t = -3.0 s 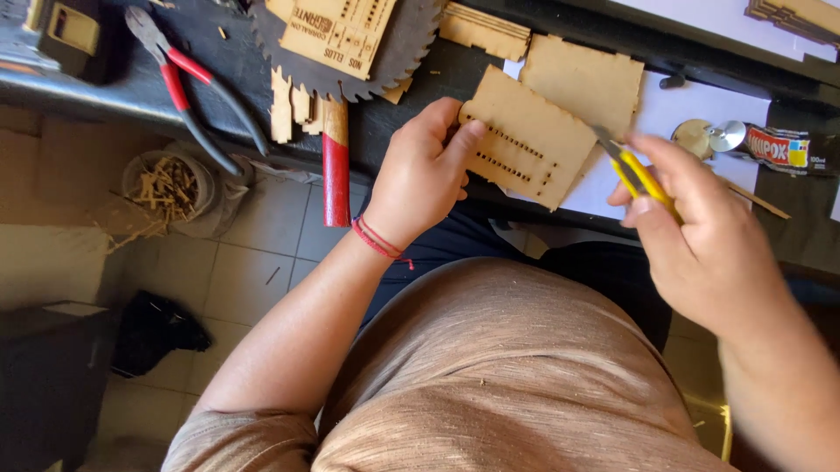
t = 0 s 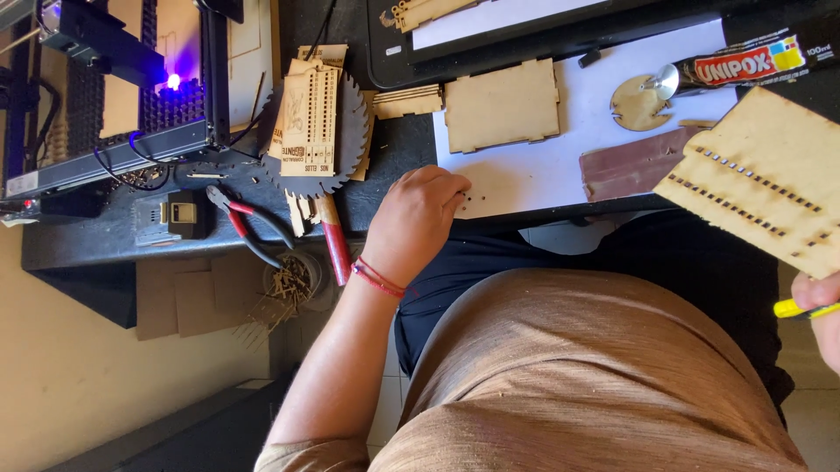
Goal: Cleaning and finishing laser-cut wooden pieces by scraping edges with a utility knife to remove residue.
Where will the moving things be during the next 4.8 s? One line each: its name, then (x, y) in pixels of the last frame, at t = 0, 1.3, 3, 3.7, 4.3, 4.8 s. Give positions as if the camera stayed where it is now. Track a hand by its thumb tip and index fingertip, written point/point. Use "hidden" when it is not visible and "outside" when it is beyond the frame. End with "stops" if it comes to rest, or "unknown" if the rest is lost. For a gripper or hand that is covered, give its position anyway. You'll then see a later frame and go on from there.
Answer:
yellow utility knife: (811, 308) (811, 310) hidden hidden (739, 253) (758, 246)
engraved wooden scoreboard panel: (768, 181) (767, 185) hidden hidden (624, 210) (567, 228)
left hand: (457, 196)/(466, 190) (464, 196)/(472, 189) (143, 172)/(144, 172) (129, 173)/(137, 163) (451, 265)/(447, 268) (497, 257)/(506, 232)
right hand: (839, 285)/(822, 303) outside/(820, 305) unknown

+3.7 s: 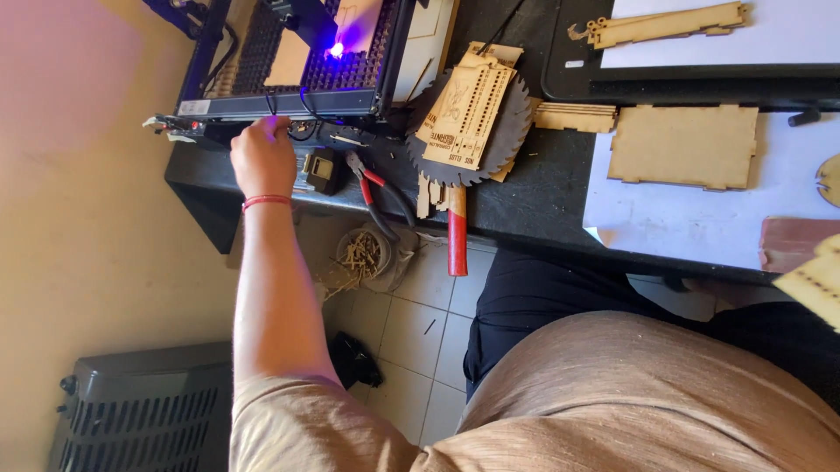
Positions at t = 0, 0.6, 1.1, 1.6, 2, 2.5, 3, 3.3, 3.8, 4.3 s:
yellow utility knife: hidden outside outside outside (702, 378) (671, 424) (685, 439) (694, 449) (676, 429) (660, 411)
engraved wooden scoreboard panel: hidden (796, 304) (747, 309) (673, 343) (631, 434) (608, 426) (605, 430) (605, 427) (597, 424) (601, 430)
left hand: (280, 129)/(289, 122) (587, 305)/(583, 307) (652, 315)/(666, 292) (623, 270)/(623, 277) (627, 314)/(612, 344) (611, 329)/(608, 353) (605, 339)/(608, 359) (606, 335)/(607, 355) (586, 333)/(600, 353) (579, 332)/(596, 350)

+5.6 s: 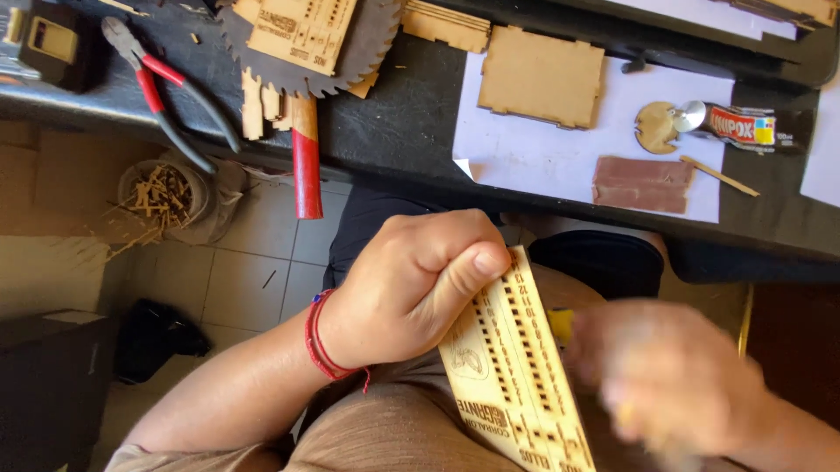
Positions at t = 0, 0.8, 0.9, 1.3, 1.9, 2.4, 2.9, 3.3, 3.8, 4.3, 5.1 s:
yellow utility knife: (567, 328) (647, 402) (688, 332) (596, 265) (594, 266) (588, 285) (558, 237) (546, 171) (531, 83) outside (485, 103)
engraved wooden scoreboard panel: (512, 367) (516, 278) (512, 260) (501, 228) (394, 111) (418, 172) (410, 172) (408, 178) (405, 178) (403, 178) (410, 164)
left hand: (498, 256)/(492, 280) (529, 167)/(460, 202) (523, 153)/(461, 189) (501, 138)/(445, 172) (440, 147)/(409, 128) (447, 231)/(437, 220) (446, 233)/(435, 221) (445, 240)/(435, 227) (443, 235)/(427, 227) (439, 237)/(429, 226) (436, 223)/(425, 221)
right hand: (621, 411)/(592, 361) (581, 386)/(617, 372) (606, 350)/(606, 317) (548, 267)/(548, 282) (567, 246)/(550, 222) (554, 274)/(532, 258) (550, 241)/(519, 209) (505, 155)/(461, 131) (508, 162)/(450, 134) (476, 85)/(467, 112) (626, 234)/(615, 219)

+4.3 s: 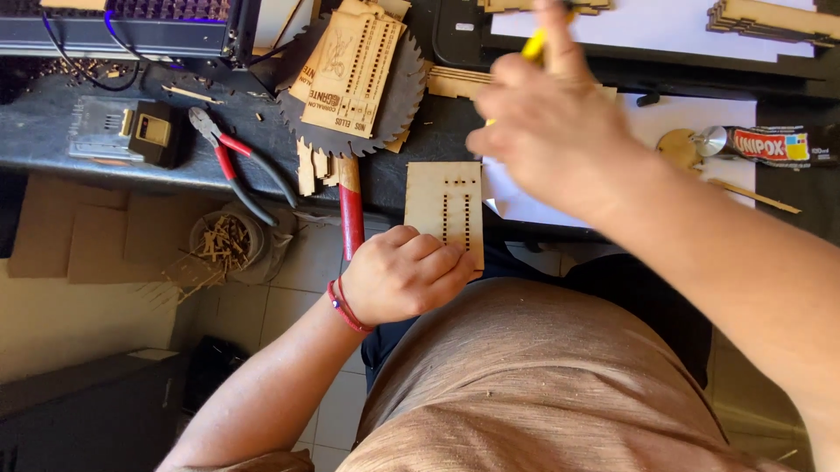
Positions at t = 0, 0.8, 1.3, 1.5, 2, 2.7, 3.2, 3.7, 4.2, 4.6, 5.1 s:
yellow utility knife: (532, 50) (513, 146) (504, 194) (493, 192) (398, 168) (604, 246) (750, 301) (706, 345) (707, 335) (711, 297) (676, 317)
engraved wooden scoreboard panel: (444, 218) (449, 206) (304, 177) (165, 220) outside (499, 221) (619, 258) (645, 317) (600, 322) (602, 268) (576, 139)
left hand: (479, 268)/(469, 259) (476, 256)/(466, 254) (227, 268)/(205, 244) (91, 325)/(56, 303) outside (400, 268)/(393, 167) (514, 288)/(476, 292) (624, 329)/(670, 289) (525, 292)/(500, 284) (546, 280)/(516, 318) (535, 137)/(523, 178)
right hand: (504, 132)/(498, 155) (658, 258)/(644, 244) (515, 202)/(527, 206) (513, 197)/(519, 197) (384, 224)/(337, 131) (561, 216)/(589, 246) (691, 281)/(668, 266) (647, 319)/(634, 311) (659, 317)/(658, 348) (673, 267)/(664, 293) (642, 262)/(614, 283)

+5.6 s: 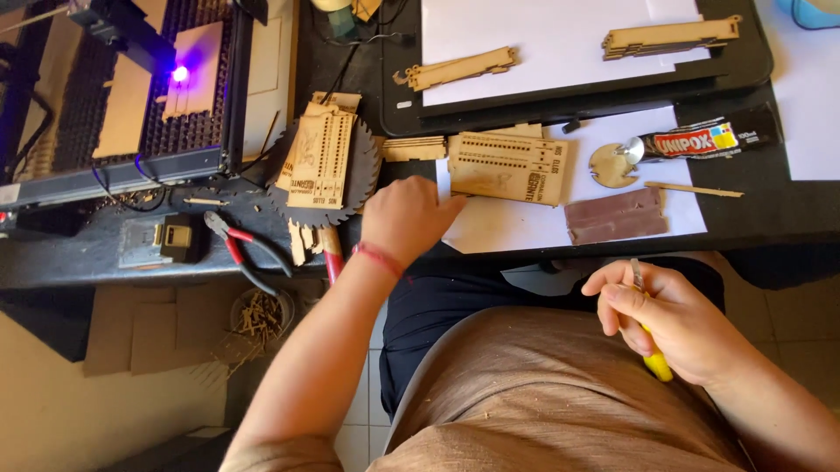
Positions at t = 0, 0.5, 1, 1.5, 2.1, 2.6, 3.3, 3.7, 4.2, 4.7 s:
yellow utility knife: (648, 328) (655, 335) (664, 326) (659, 331) (634, 284) (644, 268) (650, 262) (594, 290) (562, 295) (558, 320)
engraved wooden scoreboard panel: (320, 160) (320, 160) (320, 160) (319, 145) (477, 238) (521, 254) (540, 228) (502, 249) (469, 257) (457, 224)
left hand: (459, 198)/(426, 216) (495, 200)/(468, 193) (364, 165)/(330, 157) (339, 175)/(304, 142) (455, 280)/(441, 247) (474, 300)/(435, 258) (472, 289)/(460, 260) (492, 288)/(493, 268) (449, 274)/(445, 227) (452, 259)/(460, 254)
right hand: (608, 287)/(586, 298) (617, 292)/(595, 298) (640, 290)/(614, 286) (637, 291)/(612, 290) (577, 264)/(555, 232) (588, 263)/(573, 244) (609, 227)/(621, 258) (555, 262)/(548, 272) (529, 253)/(511, 269) (536, 256)/(503, 283)

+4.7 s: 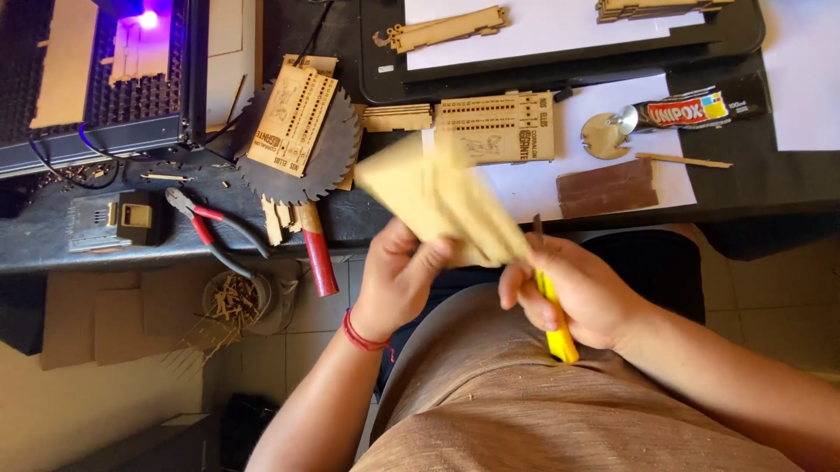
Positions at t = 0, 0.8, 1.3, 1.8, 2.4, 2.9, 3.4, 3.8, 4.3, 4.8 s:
yellow utility knife: (550, 299) (507, 221) (480, 216) (478, 208) (482, 202) (486, 196) (522, 186) (556, 177) (687, 303) (733, 313)
engraved wooden scoreboard panel: (444, 201) (442, 209) (434, 213) (434, 213) (435, 212) (435, 209) (437, 212) (437, 210) (620, 291) (674, 283)
left hand: (439, 238)/(448, 232) (450, 246)/(449, 233) (444, 247)/(442, 235) (443, 246)/(441, 234) (446, 246)/(443, 236) (443, 244)/(441, 236) (445, 245)/(443, 238) (444, 247)/(445, 240) (549, 326)/(566, 295) (456, 196)/(448, 204)
right hand: (527, 233)/(493, 262) (526, 238)/(498, 204) (501, 230)/(469, 199) (501, 224)/(468, 191) (495, 217)/(460, 185) (509, 209)/(472, 177) (503, 211)/(468, 179) (536, 201)/(526, 158) (659, 314)/(652, 295) (696, 316)/(703, 277)

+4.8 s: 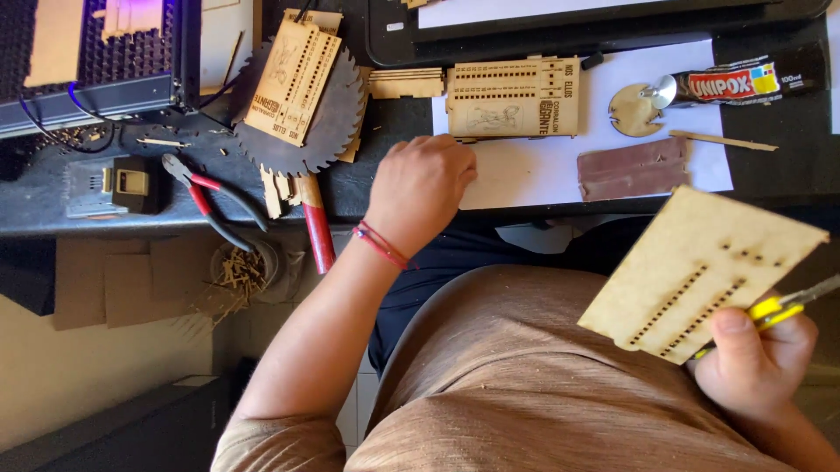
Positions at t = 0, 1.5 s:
engraved wooden scoreboard panel: (703, 275) (660, 267)
left hand: (468, 170)/(459, 178) (163, 159)/(158, 140)
right hand: (725, 312)/(737, 269) (685, 286)/(701, 292)

